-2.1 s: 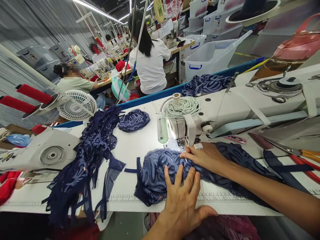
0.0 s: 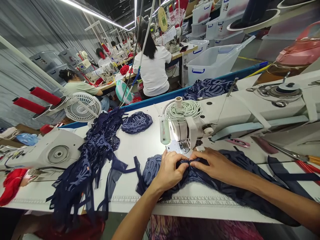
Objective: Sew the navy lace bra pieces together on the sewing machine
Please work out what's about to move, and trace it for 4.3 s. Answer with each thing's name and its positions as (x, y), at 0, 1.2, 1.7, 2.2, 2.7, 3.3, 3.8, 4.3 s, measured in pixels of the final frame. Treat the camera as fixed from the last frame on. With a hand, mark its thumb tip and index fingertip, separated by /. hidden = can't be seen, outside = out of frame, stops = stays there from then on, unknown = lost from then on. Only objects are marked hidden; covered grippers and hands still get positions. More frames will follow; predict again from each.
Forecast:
navy lace bra: (190, 170) (189, 169) (192, 168) (188, 168) (187, 167) (185, 166) (187, 165) outside
left hand: (186, 163)/(188, 162) (202, 186)/(196, 173) (207, 204)/(198, 180) (175, 178)/(179, 175) (176, 171)/(183, 163) (177, 171)/(179, 155) (172, 204)/(172, 190) (149, 194)/(149, 192)
right hand: (192, 161)/(191, 162) (185, 156)/(187, 155) (197, 160)/(193, 159) (212, 175)/(197, 169) (197, 173)/(189, 163) (197, 176)/(189, 160) (235, 211)/(218, 191) outside/(299, 212)

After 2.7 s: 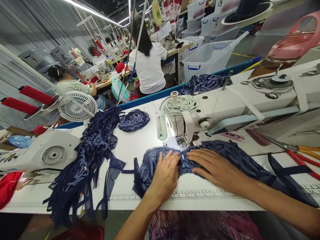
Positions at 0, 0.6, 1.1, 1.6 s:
navy lace bra: (185, 162) (183, 162) (185, 161) (225, 232)
left hand: (174, 167)/(181, 159) (175, 166)/(177, 151) (171, 199)/(171, 185) (148, 190)/(148, 188)
right hand: (194, 168)/(187, 158) (195, 170)/(187, 155) (232, 203)/(215, 184) (319, 209)/(292, 200)

